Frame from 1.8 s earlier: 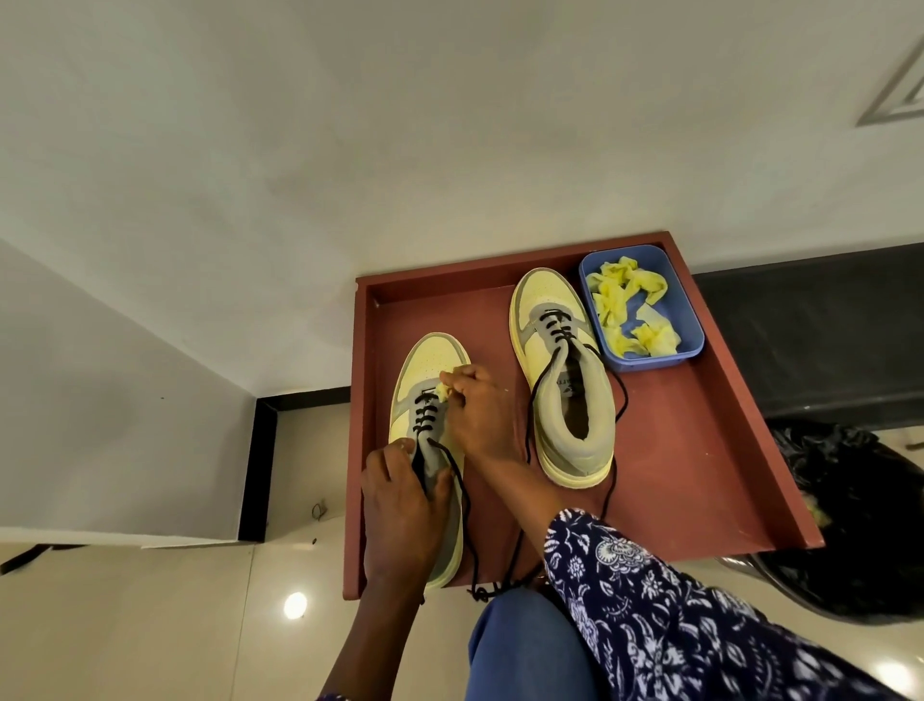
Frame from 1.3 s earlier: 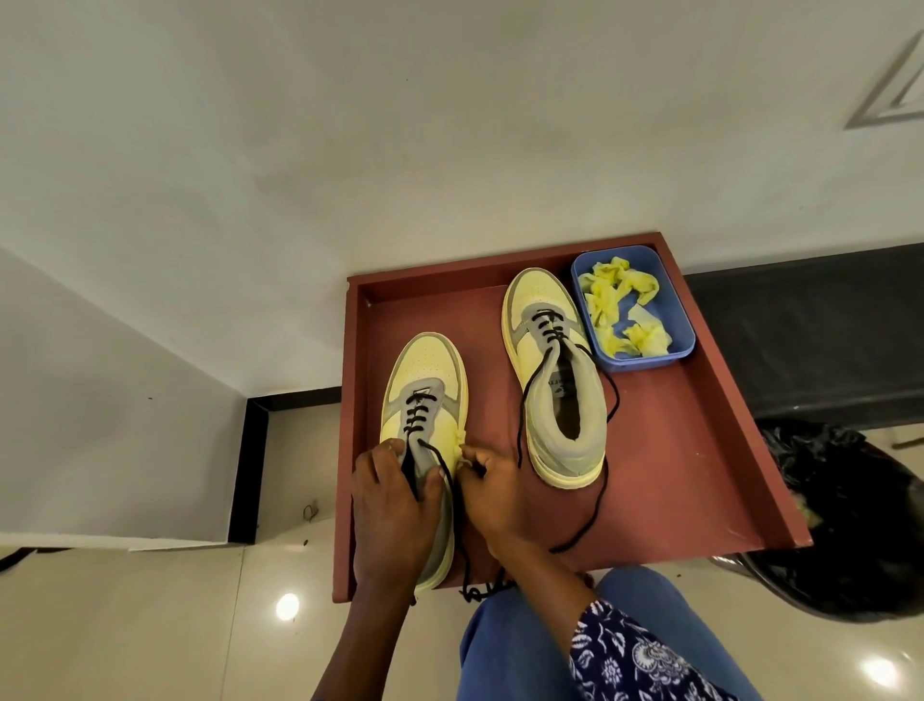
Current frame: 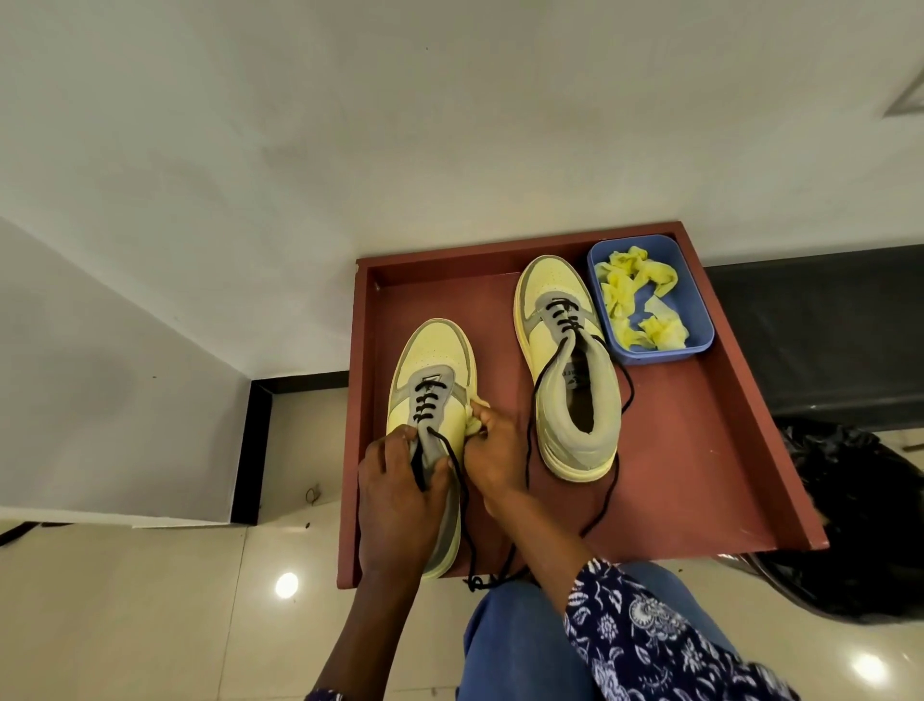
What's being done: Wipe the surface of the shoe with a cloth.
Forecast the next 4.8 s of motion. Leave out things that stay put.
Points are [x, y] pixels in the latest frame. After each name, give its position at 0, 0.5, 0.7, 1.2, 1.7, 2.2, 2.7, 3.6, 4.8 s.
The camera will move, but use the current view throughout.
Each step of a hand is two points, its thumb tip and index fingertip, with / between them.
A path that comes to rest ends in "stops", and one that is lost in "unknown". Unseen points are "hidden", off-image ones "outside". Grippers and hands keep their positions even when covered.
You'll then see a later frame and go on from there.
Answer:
yellow and grey sneaker with black laces: [429, 435] [426, 438] [436, 447] [434, 464] stops
small crumpled yellow cloth: [475, 415] [466, 471] [467, 493] [484, 405] [477, 351] [484, 432] [479, 365] hidden [430, 354]
left hand: [442, 455]/[411, 427] [445, 457]/[407, 420] [449, 476]/[414, 436] [445, 493]/[415, 450] [446, 486]/[417, 441] [447, 486]/[418, 444] [445, 491]/[420, 448] [437, 488]/[414, 450] [435, 483]/[413, 449]
right hand: [467, 440]/[454, 407] [468, 486]/[448, 489] [463, 501]/[444, 502] [492, 412]/[481, 398] [490, 363]/[475, 347] [491, 444]/[485, 411] [486, 383]/[482, 360] [413, 382]/[417, 374] [448, 389]/[424, 367]

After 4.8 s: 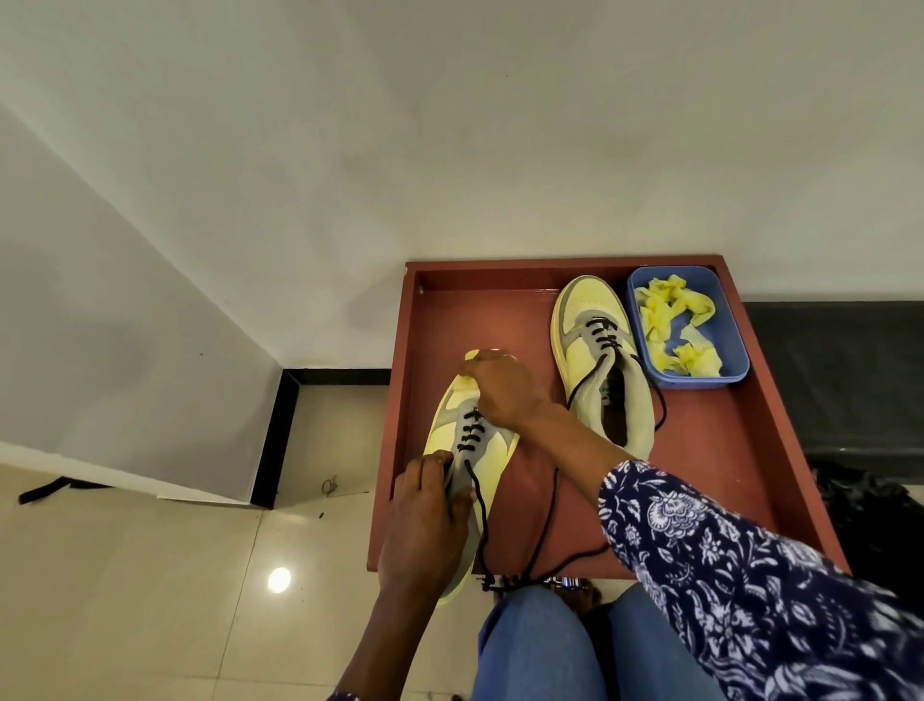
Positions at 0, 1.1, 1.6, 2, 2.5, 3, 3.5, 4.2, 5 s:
small crumpled yellow cloth: [471, 357] [515, 379] [510, 433] [501, 469] [495, 367] [477, 386] [488, 348] hidden hidden
right hand: [485, 392]/[463, 370] [506, 420]/[499, 379] [501, 461]/[499, 418] [506, 471]/[493, 443] [511, 380]/[494, 353] [499, 404]/[475, 389] [503, 377]/[490, 355] [452, 412]/[442, 419] [444, 397]/[436, 403]

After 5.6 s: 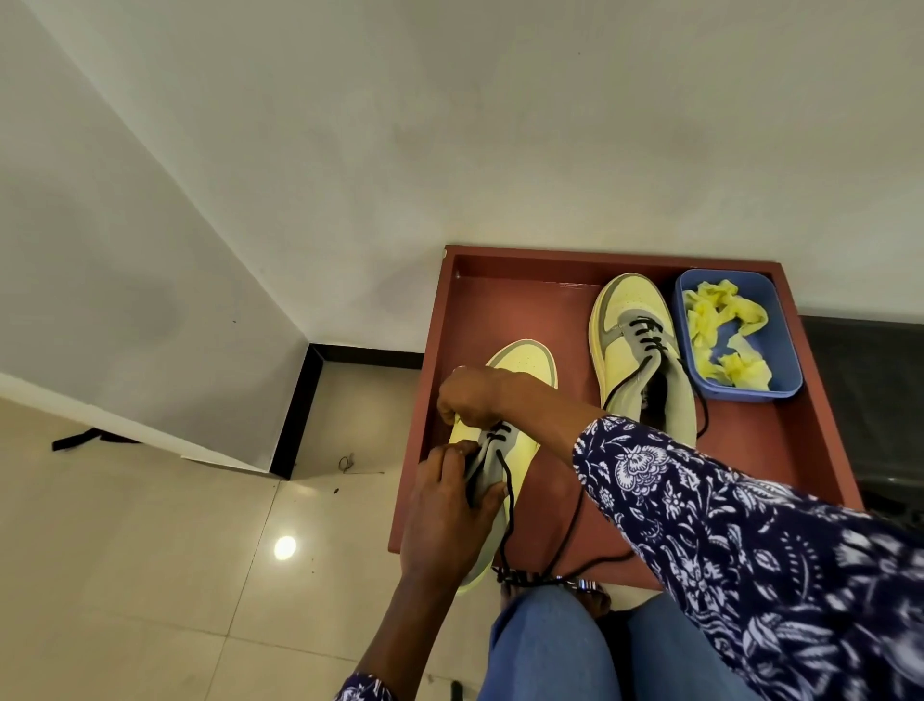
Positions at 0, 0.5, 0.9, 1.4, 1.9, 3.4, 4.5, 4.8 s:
small crumpled yellow cloth: hidden hidden hidden hidden [531, 462] [515, 467] [534, 448] [525, 481]
left hand: [505, 478]/[475, 437] [502, 477]/[475, 440] [500, 477]/[475, 441] [501, 475]/[477, 436] [493, 473]/[474, 441] [490, 468]/[476, 444] stops
right hand: [461, 406]/[454, 412] [514, 348]/[502, 341] [542, 361]/[538, 346] [536, 405]/[549, 398] [538, 475]/[532, 441] [509, 483]/[500, 454] [544, 461]/[539, 431] [529, 500]/[512, 486]

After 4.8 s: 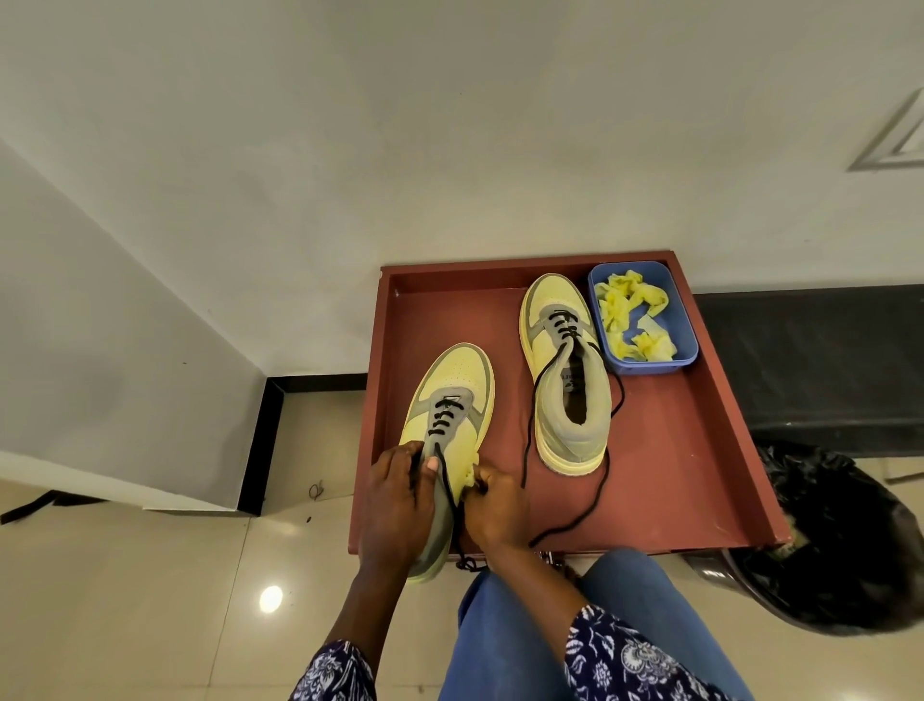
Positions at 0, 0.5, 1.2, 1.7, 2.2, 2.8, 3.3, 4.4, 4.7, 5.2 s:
yellow and grey sneaker with black laces: [439, 447] [438, 447] [439, 446] [441, 446] [439, 446] [440, 447] [439, 446] [443, 448] [419, 419] [416, 424]
small crumpled yellow cloth: [472, 471] [459, 526] [478, 455] [487, 423] [467, 502] [462, 524] [509, 487] [552, 480] [564, 479] [569, 510]
left hand: [428, 456]/[418, 438] [428, 457]/[416, 440] [431, 458]/[422, 442] [429, 458]/[421, 444] [430, 458]/[419, 443] [431, 458]/[418, 443] [438, 453]/[411, 449] [403, 423]/[421, 420] [389, 375]/[406, 364] [363, 430]/[408, 388]
right hand: [476, 487]/[462, 477] [460, 544]/[450, 552] [489, 453]/[475, 452] [486, 444]/[486, 408] [464, 514]/[446, 484] [473, 538]/[457, 544] [517, 491]/[503, 486] [557, 484]/[547, 471] [568, 484]/[560, 473] [574, 522]/[564, 514]

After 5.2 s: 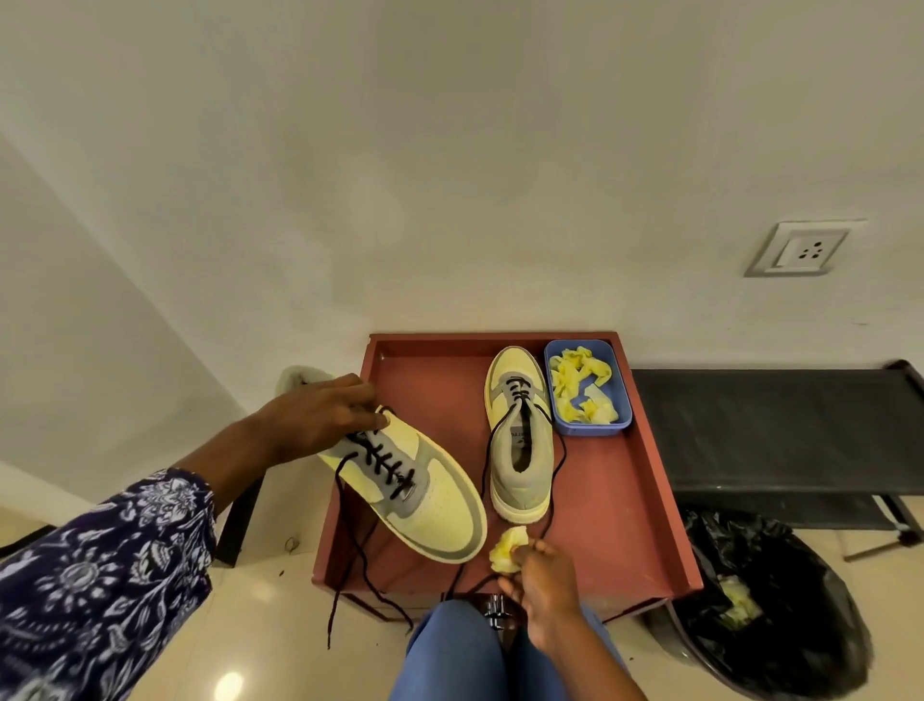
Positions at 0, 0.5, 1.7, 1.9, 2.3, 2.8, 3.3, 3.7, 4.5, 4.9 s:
yellow and grey sneaker with black laces: [378, 463] [422, 461] [411, 451] stops
small crumpled yellow cloth: [508, 549] [469, 569] [442, 473] [434, 472] [423, 525] [400, 503] [426, 551] [461, 516] [425, 560] [451, 513]
left hand: [334, 465]/[374, 432] [376, 463]/[413, 443] [421, 458]/[385, 423] [417, 458]/[388, 406] [418, 458]/[394, 406] [416, 457]/[395, 406] [417, 458]/[396, 407] stops
right hand: [513, 561]/[502, 552] [471, 572]/[457, 566] [454, 475]/[448, 464] [435, 492]/[429, 471] [424, 585]/[408, 561] [400, 559]/[391, 548] [423, 572]/[423, 570] [472, 521]/[459, 510] [428, 564]/[425, 558] [462, 517]/[455, 503]

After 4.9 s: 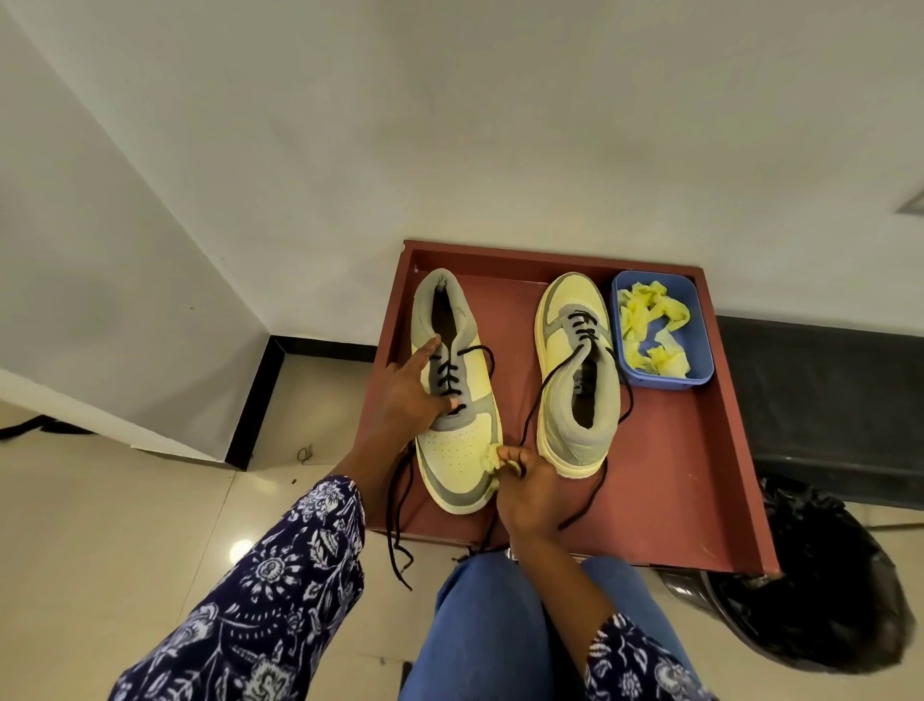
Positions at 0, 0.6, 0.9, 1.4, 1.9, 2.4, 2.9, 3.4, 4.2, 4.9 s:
yellow and grey sneaker with black laces: [452, 384] [436, 397] stops
small crumpled yellow cloth: [494, 460] [480, 404] [468, 452] [469, 483] [478, 395] [476, 421] [452, 437] [479, 365] [479, 421] [480, 371]
left hand: [463, 402]/[438, 334] [436, 412]/[421, 345] stops
right hand: [506, 466]/[498, 448] [483, 412]/[473, 395] [479, 471]/[468, 449] [474, 486]/[464, 468] [486, 403]/[471, 389] [482, 426]/[474, 404] [469, 435]/[465, 421] [488, 372]/[484, 364] [484, 440]/[482, 421] [490, 398]/[468, 399]

